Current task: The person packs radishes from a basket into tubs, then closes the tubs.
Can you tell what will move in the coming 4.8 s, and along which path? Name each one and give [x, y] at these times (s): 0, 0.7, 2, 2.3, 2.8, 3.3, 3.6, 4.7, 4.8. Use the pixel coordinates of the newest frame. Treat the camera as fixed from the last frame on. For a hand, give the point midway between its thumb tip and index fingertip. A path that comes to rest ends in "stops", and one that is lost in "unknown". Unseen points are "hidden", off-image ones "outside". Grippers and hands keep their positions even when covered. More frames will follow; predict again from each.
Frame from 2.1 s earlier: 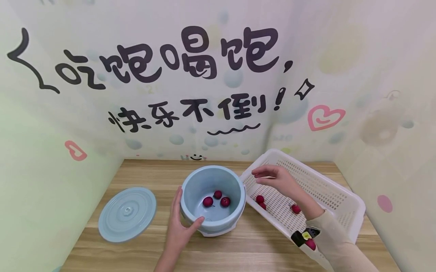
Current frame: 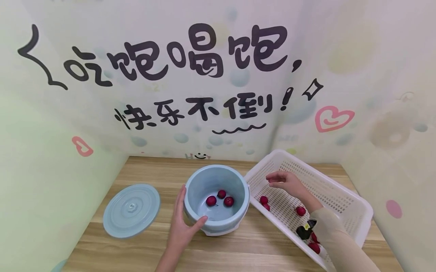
right hand: [267, 181] [266, 184] [262, 191] [261, 192] stops

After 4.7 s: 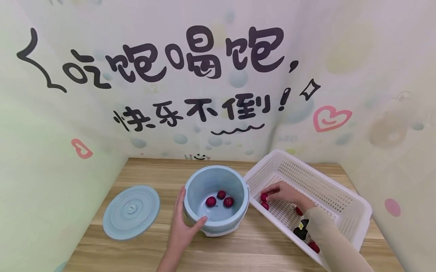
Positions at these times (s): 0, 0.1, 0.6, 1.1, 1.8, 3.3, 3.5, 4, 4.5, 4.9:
red radish: [264, 196] [264, 196] [264, 195] [265, 193] [264, 189] [254, 188] [251, 189] [245, 189] [241, 191] [238, 192]
right hand: [262, 195] [262, 195] [263, 193] [264, 191] [263, 188] [252, 187] [250, 187] [244, 188] [239, 190] [236, 191]

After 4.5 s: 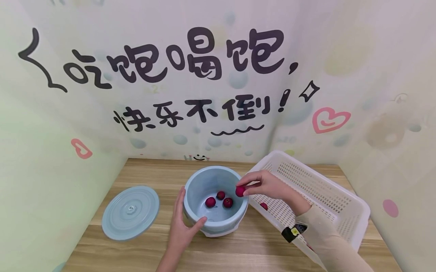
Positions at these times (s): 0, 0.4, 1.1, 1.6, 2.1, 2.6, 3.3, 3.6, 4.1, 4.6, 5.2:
red radish: [240, 191] [238, 193] [220, 208] stops
right hand: [239, 190] [236, 191] [240, 189] [246, 186] [250, 185] [254, 185] [258, 185] [259, 185] [261, 189] [261, 195] [262, 201]

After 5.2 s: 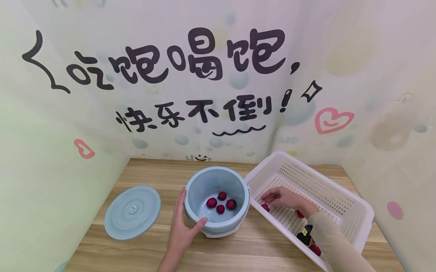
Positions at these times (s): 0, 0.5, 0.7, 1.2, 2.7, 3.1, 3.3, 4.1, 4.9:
red radish: [266, 207] [266, 207] [265, 206] [265, 205] [263, 188] [258, 187] [255, 187] [242, 190] hidden
right hand: [263, 202] [262, 204] [262, 206] [263, 204] [263, 186] [258, 185] [255, 186] [242, 188] [245, 184]

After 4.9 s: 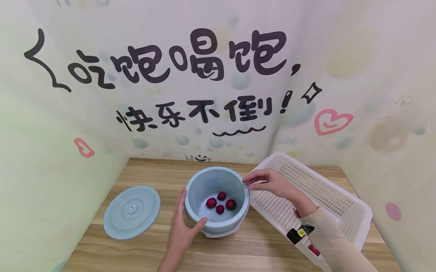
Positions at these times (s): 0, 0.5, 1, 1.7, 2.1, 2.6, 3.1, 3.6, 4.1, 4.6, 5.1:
red radish: [298, 214] [298, 214] [298, 214] [298, 214] [298, 214] [298, 214] [298, 211] [293, 202] [292, 195] [290, 190] [285, 185]
right hand: [246, 184] [256, 181] [271, 178] [286, 186] [290, 196] [296, 209] [294, 210] [290, 200] [290, 193] [289, 188] [285, 183]

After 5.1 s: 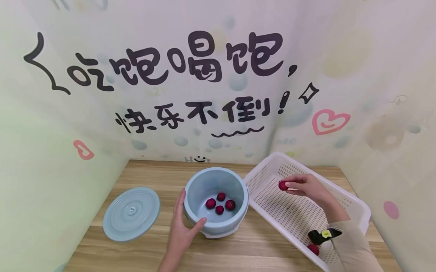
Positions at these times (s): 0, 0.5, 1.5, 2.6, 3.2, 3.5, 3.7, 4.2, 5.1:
red radish: [283, 185] [272, 182] [243, 182] [216, 220] stops
right hand: [283, 183] [272, 179] [241, 178] [237, 180] [255, 179] [264, 179] [270, 180] [282, 183] [303, 207]

